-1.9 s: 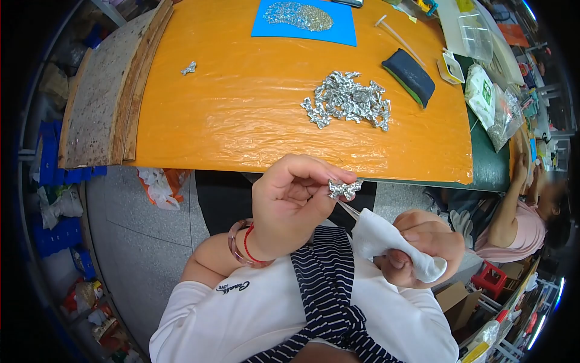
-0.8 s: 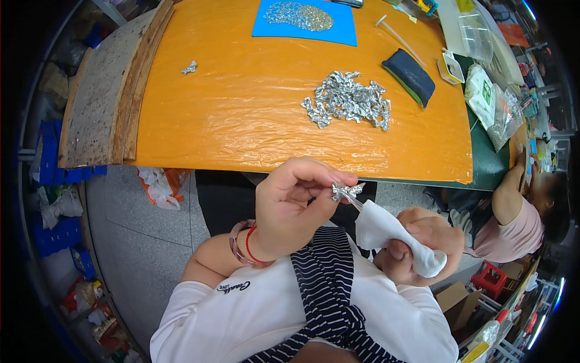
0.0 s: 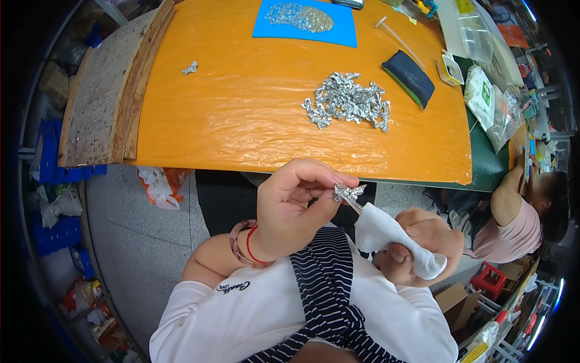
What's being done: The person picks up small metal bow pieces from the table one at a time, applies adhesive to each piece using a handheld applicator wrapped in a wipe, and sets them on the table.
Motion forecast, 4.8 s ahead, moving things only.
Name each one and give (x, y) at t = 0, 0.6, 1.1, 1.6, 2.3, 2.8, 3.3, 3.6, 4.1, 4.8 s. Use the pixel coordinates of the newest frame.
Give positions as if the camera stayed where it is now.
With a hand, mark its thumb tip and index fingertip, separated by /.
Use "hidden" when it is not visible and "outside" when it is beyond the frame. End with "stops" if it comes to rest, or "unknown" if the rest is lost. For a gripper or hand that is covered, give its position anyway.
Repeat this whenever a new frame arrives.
glue applicator wrapped in white wipe: (393, 235) (395, 231) (410, 230) (402, 227) (407, 229) (407, 226) (410, 226) (420, 227) stops
left hand: (336, 195)/(337, 182) (340, 194)/(340, 180) (330, 183)/(324, 169) (334, 188)/(329, 173) (335, 186)/(330, 172) (333, 184)/(331, 170) (337, 184)/(335, 170) (345, 187)/(343, 170) stops
right hand: (364, 248)/(406, 234) (379, 244)/(417, 229) (397, 239)/(430, 224) (383, 237)/(422, 223) (387, 237)/(426, 225) (392, 229)/(423, 218) (397, 232)/(429, 222) (405, 232)/(437, 226) stops

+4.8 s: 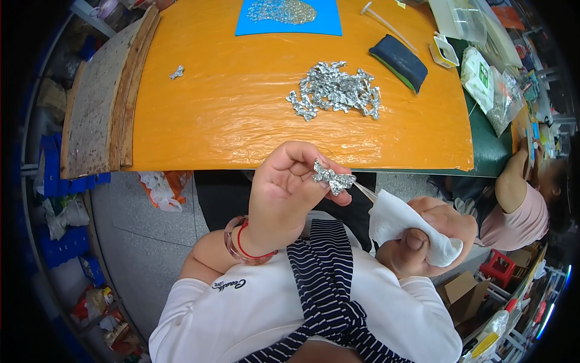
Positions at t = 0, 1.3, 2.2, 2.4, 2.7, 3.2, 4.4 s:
silver metal bow piece: (333, 179) (329, 189) (361, 225) (321, 208) (319, 211) (326, 186) (368, 129)
glue applicator wrapped in white wipe: (408, 223) (442, 243) (505, 207) (487, 178) (457, 155) (445, 155) (457, 155)
left hand: (324, 179)/(320, 159) (318, 189)/(320, 169) (361, 222)/(361, 217) (322, 208)/(318, 201) (324, 207)/(315, 200) (336, 185)/(318, 170) (365, 125)/(374, 126)
right hand: (388, 230)/(424, 218) (446, 263)/(459, 235) (510, 215)/(506, 208) (495, 183)/(488, 177) (460, 154)/(461, 156) (438, 156)/(453, 155) (446, 157)/(472, 160)

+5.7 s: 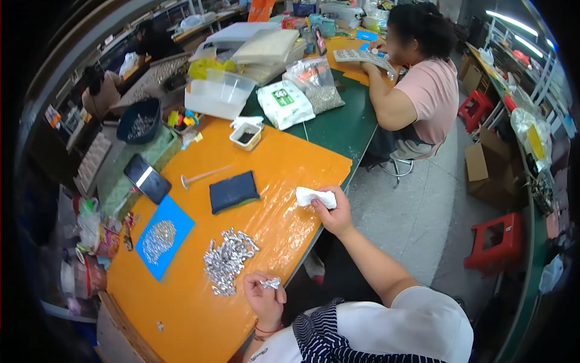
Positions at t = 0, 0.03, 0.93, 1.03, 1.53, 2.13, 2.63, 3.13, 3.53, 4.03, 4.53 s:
silver metal bow piece: (270, 283) (271, 283) (309, 252) (310, 252) (318, 258) (319, 261) (319, 262) (322, 261) stops
glue applicator wrapped in white wipe: (314, 197) (315, 197) (370, 257) (365, 262) (366, 260) (363, 266) (363, 272) (363, 271) (364, 272) (366, 273) (369, 276)
left hand: (271, 280)/(263, 280) (271, 281)/(263, 280) (303, 256)/(294, 250) (304, 256)/(296, 252) (314, 260)/(305, 254) (315, 263)/(306, 257) (316, 264)/(308, 259) (318, 264)/(311, 256) stops
right hand: (316, 201)/(320, 193) (316, 201)/(320, 193) (373, 270)/(375, 246) (364, 281)/(373, 255) (358, 279)/(369, 255) (352, 282)/(367, 263) (352, 284)/(365, 269) (352, 286)/(368, 267) (353, 285)/(369, 269) stops

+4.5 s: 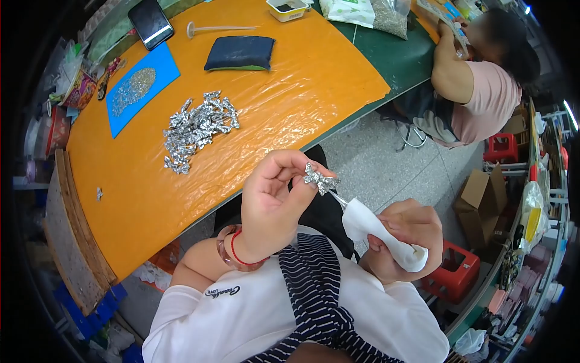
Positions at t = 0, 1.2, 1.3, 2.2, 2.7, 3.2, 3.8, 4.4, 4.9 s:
silver metal bow piece: (321, 180) (322, 178) (326, 181) (335, 183) (328, 179) (328, 182) (178, 168) (115, 186) (102, 201)
glue applicator wrapped in white wipe: (378, 231) (376, 231) (374, 230) (382, 228) (381, 228) (404, 224) (360, 169) (306, 182) (299, 181)
left hand: (312, 181)/(312, 167) (316, 181)/(315, 165) (315, 181)/(314, 163) (321, 183)/(319, 168) (319, 179)/(315, 169) (319, 183)/(317, 174) (172, 171)/(169, 160) (117, 189)/(117, 188) (108, 206)/(107, 206)
right hand: (353, 235)/(387, 228) (349, 236)/(384, 228) (349, 236)/(385, 229) (356, 234)/(392, 226) (355, 231)/(390, 224) (389, 233)/(424, 221) (371, 177)/(368, 159) (318, 179)/(310, 166) (311, 179)/(304, 165)

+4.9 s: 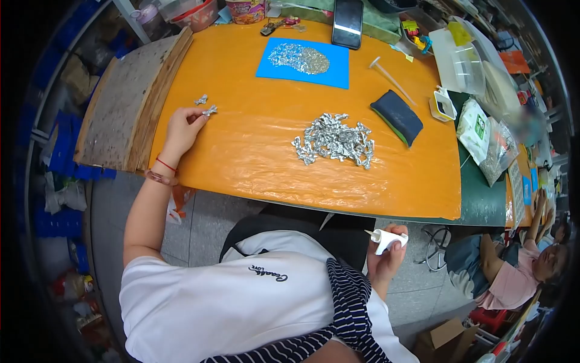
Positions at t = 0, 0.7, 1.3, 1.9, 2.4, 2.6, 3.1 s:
silver metal bow piece: (210, 111) (219, 112) hidden hidden (259, 116) stops
glue applicator wrapped in white wipe: (387, 239) (398, 246) (409, 260) (412, 275) (415, 267) (414, 265) (435, 290)
silver metal bow piece: hidden hidden hidden (336, 124) (355, 166) (365, 221) hidden
left hand: (206, 118)/(203, 116) (219, 116)/(219, 96) (305, 117)/(321, 103) (329, 119)/(335, 119) (350, 169)/(362, 158) (358, 220)/(367, 219) outside
right hand: (399, 243)/(395, 230) (408, 252)/(406, 239) (419, 266)/(418, 253) (419, 279)/(421, 269) (424, 272)/(425, 258) (423, 269)/(422, 259) (440, 298)/(441, 291)

